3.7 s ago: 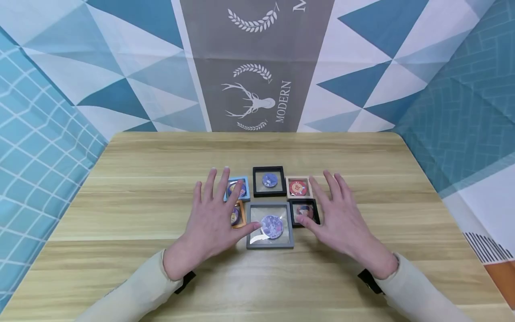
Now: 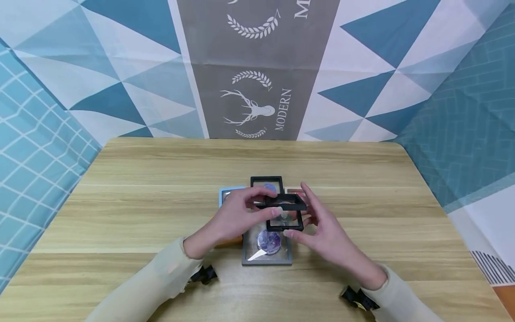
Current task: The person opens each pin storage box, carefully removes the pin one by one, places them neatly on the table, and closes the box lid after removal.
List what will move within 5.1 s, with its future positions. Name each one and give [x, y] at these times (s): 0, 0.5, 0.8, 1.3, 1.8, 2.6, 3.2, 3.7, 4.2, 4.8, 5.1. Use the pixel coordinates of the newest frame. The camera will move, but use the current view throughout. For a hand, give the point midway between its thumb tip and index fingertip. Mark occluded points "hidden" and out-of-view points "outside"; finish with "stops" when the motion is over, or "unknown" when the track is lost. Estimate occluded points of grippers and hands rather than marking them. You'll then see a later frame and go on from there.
small black pin box: [284, 213] [279, 212] [278, 210] [283, 222] [278, 215] [273, 213] [275, 214] [282, 226] [284, 223] [285, 220] [287, 217]
orange and green portrait pin: [284, 216] [280, 217] [279, 216] [285, 226] [289, 226] [274, 290] stops
left hand: [274, 205] [265, 196] [262, 196] [269, 207] [265, 202] [264, 200] [264, 201] [270, 210] [273, 216] [274, 222] [276, 214]
right hand: [291, 207] [286, 211] [291, 211] [281, 228] [290, 226] [273, 286] [291, 243] [293, 220] [298, 213] stops

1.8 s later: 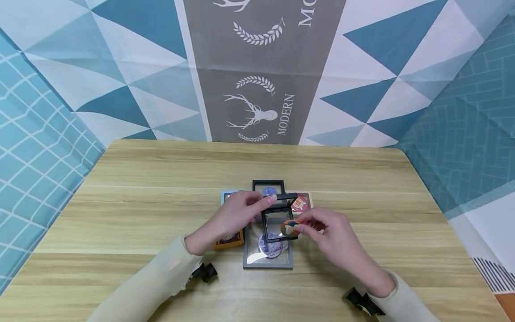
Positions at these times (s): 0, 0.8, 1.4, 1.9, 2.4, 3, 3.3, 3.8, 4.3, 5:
small black pin box: [280, 218] [275, 216] [277, 217] [284, 229] [286, 227] [287, 223] [289, 220] [289, 221] [303, 230] [309, 231]
orange and green portrait pin: [291, 229] [275, 293] stops
left hand: [267, 205] [266, 203] [267, 204] [272, 213] [275, 219] [276, 225] [278, 218] [274, 211] [270, 218] [257, 253]
right hand: [291, 230] [274, 289] [293, 247] [294, 223] [299, 217] [299, 214] [299, 213] [300, 213] [308, 220] [312, 222]

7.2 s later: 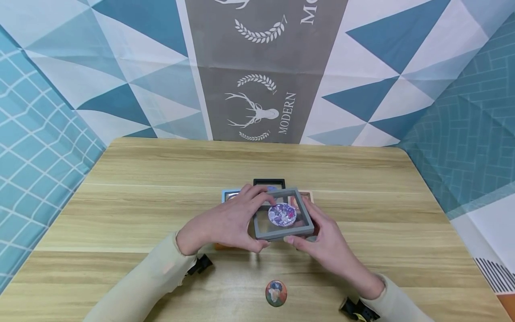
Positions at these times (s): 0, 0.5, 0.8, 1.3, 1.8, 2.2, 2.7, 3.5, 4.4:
large gray pin box: [283, 215] [283, 216] [281, 217] [279, 224] [276, 224] [272, 224] [270, 226] [269, 230] [281, 225]
large lavender and white pin: [282, 215] [281, 215] [280, 218] [283, 226] [288, 231] [301, 236] [310, 281] [307, 286] [307, 286]
left hand: [267, 226] [267, 211] [264, 199] [261, 198] [260, 197] [258, 198] [255, 199] [256, 203] [264, 228]
right hand: [288, 215] [284, 219] [285, 221] [283, 225] [290, 229] [304, 234] [306, 274] [302, 254] [301, 226]

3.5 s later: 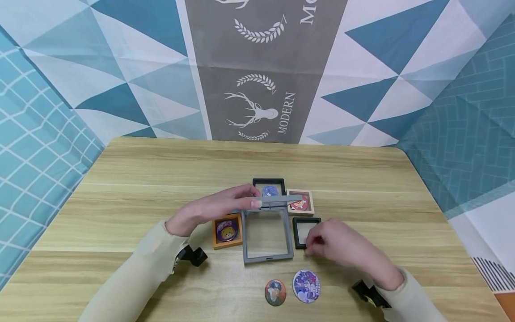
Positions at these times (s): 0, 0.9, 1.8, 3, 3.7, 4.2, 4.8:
large gray pin box: [268, 230] [280, 225] [281, 222] [290, 213] [281, 220] [270, 230] [273, 235]
left hand: [255, 203] [263, 227] [266, 234] [272, 232] [268, 230] [262, 237] [265, 243]
right hand: [302, 253] [301, 225] [298, 223] [306, 214] [299, 219] [300, 223] [299, 229]

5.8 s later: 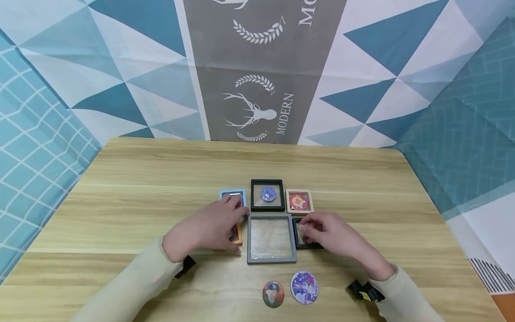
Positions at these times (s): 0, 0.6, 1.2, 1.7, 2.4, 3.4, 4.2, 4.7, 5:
orange pin box: [229, 232] [227, 231] [223, 236] [241, 223] [275, 222] [276, 219] [277, 218] [275, 220] [275, 223]
purple pin with yellow cartoon face: hidden [226, 232] [223, 237] [240, 224] [274, 222] [275, 219] [276, 218] [275, 219] [273, 223]
left hand: [241, 233] [226, 237] [220, 239] [237, 229] [270, 227] [270, 225] [270, 227] [270, 225] [268, 217]
right hand: [297, 230] [297, 230] [296, 230] [296, 230] [282, 221] stops

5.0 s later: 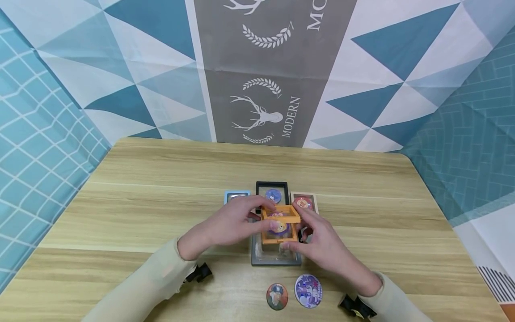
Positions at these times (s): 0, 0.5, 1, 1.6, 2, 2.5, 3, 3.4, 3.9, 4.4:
orange pin box: [280, 224] [277, 226] [279, 227] [282, 231] [273, 226] [271, 226] [270, 227] [273, 229] [278, 236] [282, 230]
purple pin with yellow cartoon face: [278, 224] [276, 227] [279, 228] [285, 234] [303, 241] [329, 269] [329, 279] stops
left hand: [274, 219] [268, 210] [271, 214] [273, 218] [267, 213] [266, 212] [266, 216] [267, 217] [271, 222] [274, 230]
right hand: [284, 224] [280, 228] [281, 229] [287, 234] [304, 237] [326, 264] [323, 273] [312, 248] [295, 215] [291, 222]

